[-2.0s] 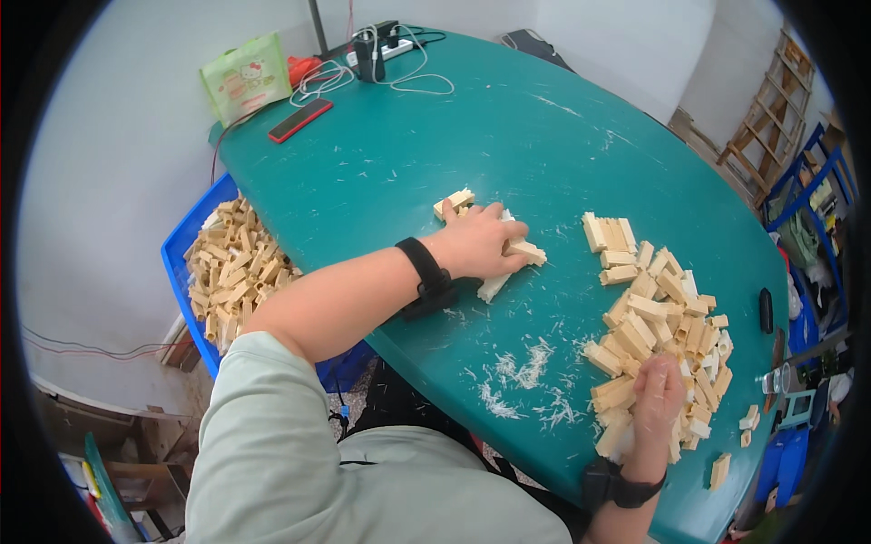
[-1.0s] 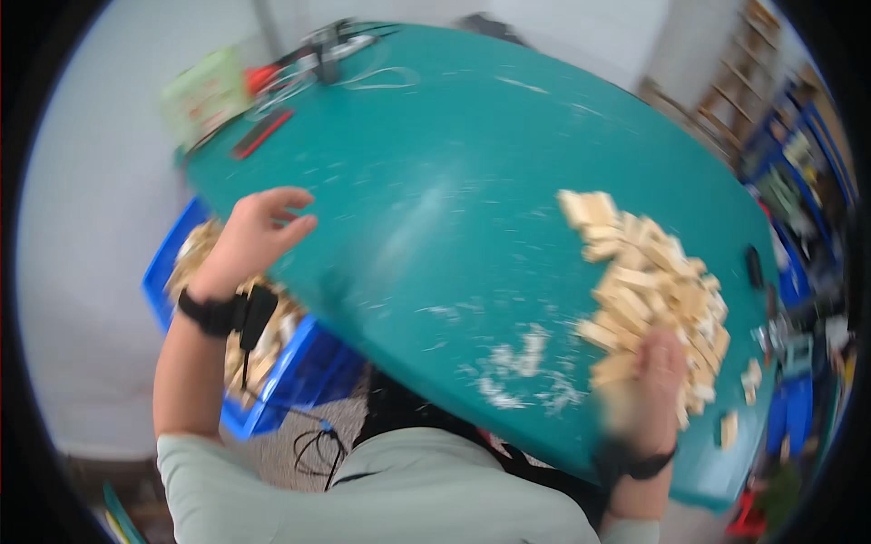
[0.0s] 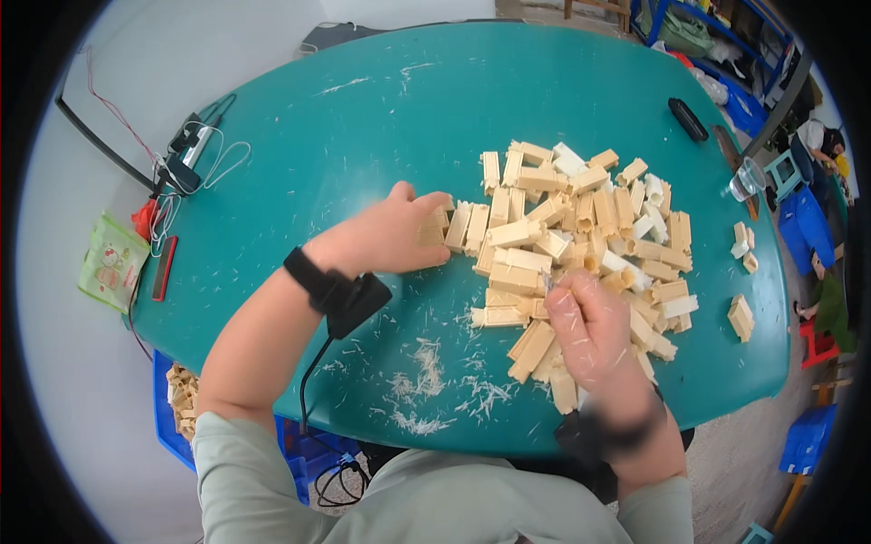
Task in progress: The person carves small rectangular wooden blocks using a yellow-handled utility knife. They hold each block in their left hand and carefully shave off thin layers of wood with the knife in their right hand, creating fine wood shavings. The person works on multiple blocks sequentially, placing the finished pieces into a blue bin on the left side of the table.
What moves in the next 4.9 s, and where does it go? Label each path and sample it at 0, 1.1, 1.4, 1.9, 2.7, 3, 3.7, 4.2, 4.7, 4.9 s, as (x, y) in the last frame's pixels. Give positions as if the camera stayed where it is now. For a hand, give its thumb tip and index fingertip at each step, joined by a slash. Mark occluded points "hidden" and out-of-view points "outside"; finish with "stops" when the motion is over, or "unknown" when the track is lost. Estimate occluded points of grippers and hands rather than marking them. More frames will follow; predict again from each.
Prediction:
yellow-handled utility knife: hidden (553, 280) (552, 282) (541, 331) (532, 343) (530, 342) (530, 346) (541, 321) (541, 349) (533, 351)
cream rectangular block: (433, 227) (428, 277) (428, 288) (484, 314) (464, 324) (463, 328) (463, 338) (491, 391) (462, 350) (464, 350)
beige rectangular block: (444, 220) (435, 247) stops
left hand: (444, 254)/(447, 208) (414, 294)/(426, 259) (410, 293)/(435, 274) (499, 340)/(492, 290) (484, 342)/(458, 294) (481, 346)/(459, 299) (481, 357)/(463, 309) (494, 387)/(491, 352) (475, 374)/(468, 326) (475, 372)/(471, 324)
right hand: (548, 295)/(555, 302) (548, 293)/(554, 299) (547, 297)/(554, 304) (513, 341)/(527, 335) (497, 360)/(525, 347) (496, 360)/(525, 346) (496, 360)/(528, 349) (510, 334)/(539, 333) (509, 366)/(542, 354) (503, 370)/(535, 354)

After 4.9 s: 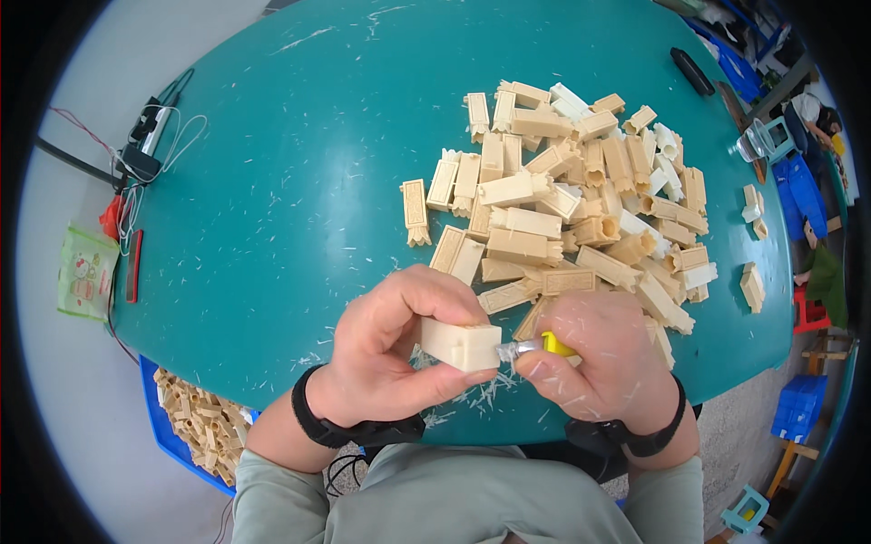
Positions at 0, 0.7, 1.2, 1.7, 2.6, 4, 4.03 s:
yellow-handled utility knife: (548, 343) (550, 322) (546, 345) (552, 330) (547, 325) (573, 333) (572, 334)
cream rectangular block: (460, 344) (430, 325) (464, 331) (468, 341) (461, 322) (500, 336) (500, 337)
left hand: (477, 376)/(470, 318) (475, 368)/(457, 274) (485, 372)/(468, 303) (483, 377)/(479, 320) (473, 344)/(449, 305) (488, 356)/(490, 257) (488, 360)/(493, 264)
right hand: (512, 369)/(550, 344) (512, 349)/(546, 332) (503, 377)/(546, 347) (507, 357)/(555, 331) (512, 341)/(541, 338) (520, 347)/(536, 321) (520, 348)/(536, 322)

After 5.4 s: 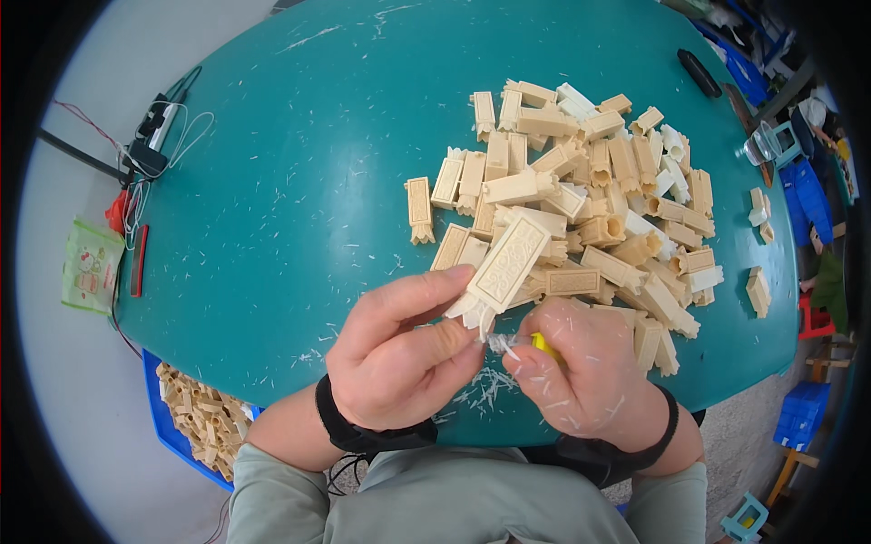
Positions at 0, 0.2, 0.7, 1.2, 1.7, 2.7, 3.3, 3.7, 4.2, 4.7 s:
yellow-handled utility knife: (539, 341) (540, 339) (545, 328) (575, 302) (580, 303) (549, 331) (546, 335) (546, 339) (548, 330) (549, 327)
cream rectangular block: (502, 271) (500, 273) (499, 278) (342, 234) (325, 256) stops
beige rectangular block: (419, 209) (419, 209) (419, 209) (419, 209) (402, 214) (447, 301) (457, 319) (461, 330) (469, 342) (471, 341)
left hand: (475, 334)/(466, 326) (474, 335)/(463, 326) (474, 332)/(460, 328) (344, 234)/(340, 222) (409, 226)/(404, 177) (479, 333)/(455, 264) (480, 346)/(441, 296) (477, 361)/(445, 311) (478, 372)/(460, 321) (482, 368)/(461, 323)
right hand: (495, 362)/(534, 349) (497, 355)/(538, 343) (500, 347)/(543, 331) (544, 316)/(560, 315) (549, 317)/(564, 314) (510, 352)/(536, 340) (502, 352)/(543, 345) (501, 360)/(545, 345) (510, 347)/(544, 335) (508, 340)/(548, 331)

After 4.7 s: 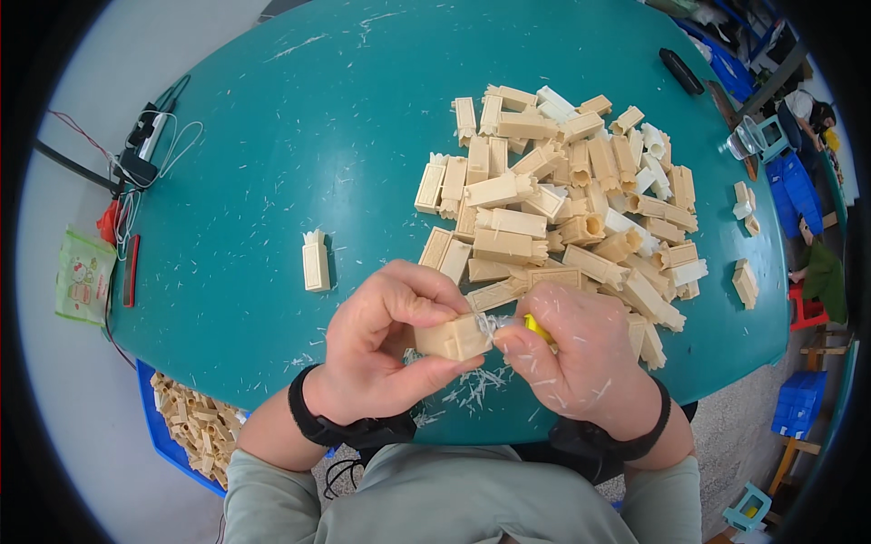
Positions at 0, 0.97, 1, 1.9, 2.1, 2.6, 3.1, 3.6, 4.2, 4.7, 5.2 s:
yellow-handled utility knife: (531, 324) (535, 340) (533, 342) (561, 276) (549, 300) (532, 317) (529, 290) (535, 341) (531, 330) (521, 337) (520, 336)
beige rectangular block: (453, 337) (439, 327) (437, 326) (458, 390) (445, 334) (453, 317) (449, 329) (467, 306) (464, 281) (481, 273) (472, 273)
left hand: (466, 365)/(444, 321) (462, 366)/(450, 301) (459, 367)/(448, 299) (453, 436)/(466, 362) (453, 366)/(464, 293) (462, 334)/(453, 307) (458, 340)/(441, 305) (458, 323)/(453, 259) (451, 329)/(434, 287) (460, 330)/(452, 319) (459, 334)/(448, 325)
right hand: (491, 337)/(531, 328) (492, 370)/(530, 341) (492, 372)/(530, 342) (523, 295)/(556, 293) (525, 313)/(542, 314) (494, 338)/(531, 330) (514, 310)/(538, 311) (482, 372)/(507, 335) (497, 354)/(522, 333) (481, 357)/(519, 342) (477, 355)/(519, 339)

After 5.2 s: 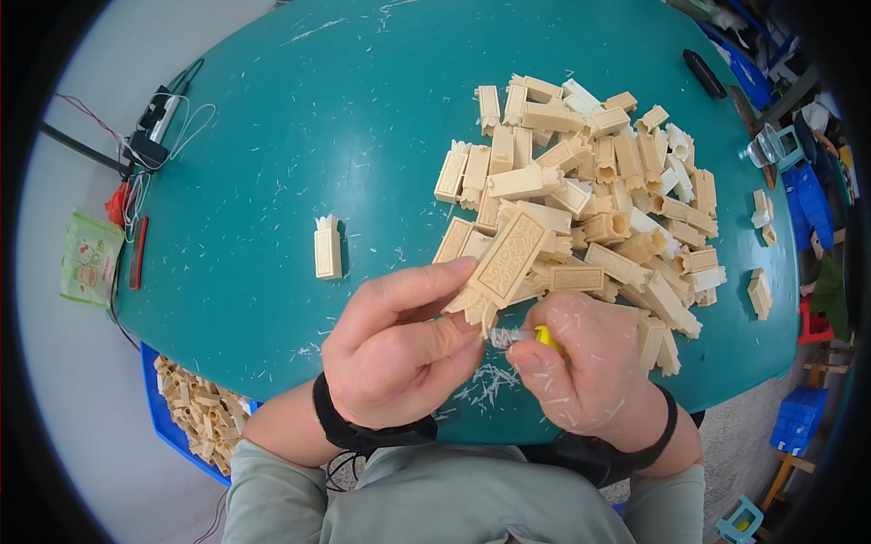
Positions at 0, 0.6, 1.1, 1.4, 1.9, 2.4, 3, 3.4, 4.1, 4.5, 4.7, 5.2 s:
yellow-handled utility knife: (542, 336) (576, 293) (574, 285) (572, 283) (545, 330) (543, 338) (556, 315) (566, 290) (546, 333) (546, 329) (553, 324) (545, 336)
beige rectangular block: (502, 268) (374, 238) (349, 261) stops
beige rectangular block: (453, 242) (453, 242) (452, 248) (456, 255) (447, 298) (463, 314) (465, 321) (474, 300) (450, 311) (451, 316) (470, 337) (454, 321)
left hand: (478, 332)/(469, 323) (385, 235)/(377, 223) (448, 266)/(451, 221) (463, 284)/(455, 212) (475, 336)/(466, 265) (496, 351)/(470, 285) (491, 369)/(480, 308) (499, 341)/(494, 254) (481, 331)/(450, 278) (481, 338)/(448, 286) (487, 351)/(467, 305) (483, 347)/(458, 296)
right hand: (496, 354)/(540, 340) (553, 307)/(570, 309) (564, 301)/(573, 304) (560, 299)/(568, 305) (509, 353)/(537, 336) (498, 360)/(538, 340) (516, 322)/(561, 316) (541, 302)/(558, 303) (501, 354)/(542, 337) (499, 351)/(544, 338) (505, 344)/(547, 334) (501, 358)/(550, 344)

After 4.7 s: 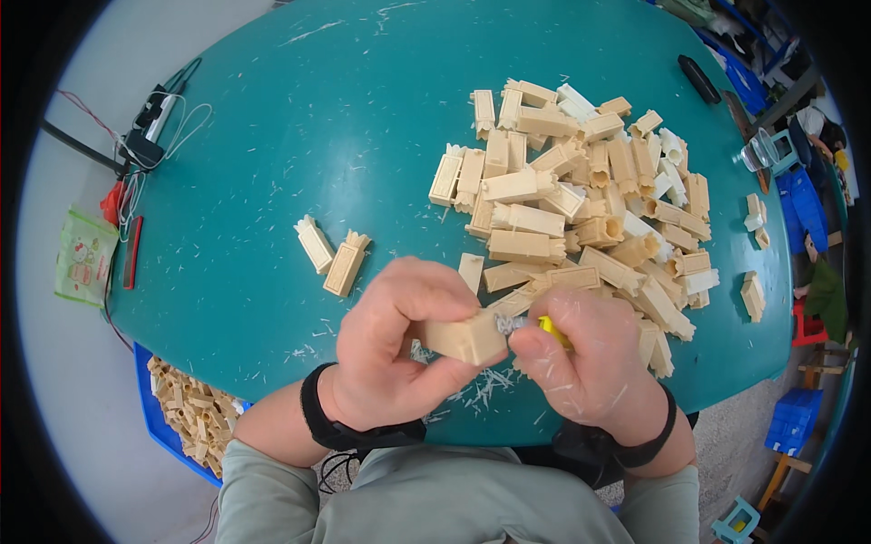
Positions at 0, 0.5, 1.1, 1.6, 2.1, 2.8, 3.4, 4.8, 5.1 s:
yellow-handled utility knife: (546, 325) (538, 337) (542, 338) (559, 336) (552, 327) (543, 348) (554, 348) (543, 338) (542, 339)
beige rectangular block: (464, 337) (449, 322) (453, 335) (465, 343) (464, 341) (474, 273) (487, 330) (525, 268) (524, 264)
left hand: (480, 352)/(461, 307) (477, 348)/(451, 297) (479, 364)/(463, 312) (491, 383)/(479, 326) (493, 380)/(485, 332) (450, 284)/(432, 236) (480, 360)/(479, 286) (475, 338)/(484, 306) (460, 335)/(475, 307)
right hand: (498, 345)/(540, 335) (494, 359)/(543, 345) (496, 360)/(544, 340) (514, 358)/(561, 343) (516, 333)/(564, 326) (498, 375)/(526, 340) (501, 371)/(527, 334) (492, 361)/(533, 335) (489, 364)/(533, 336)

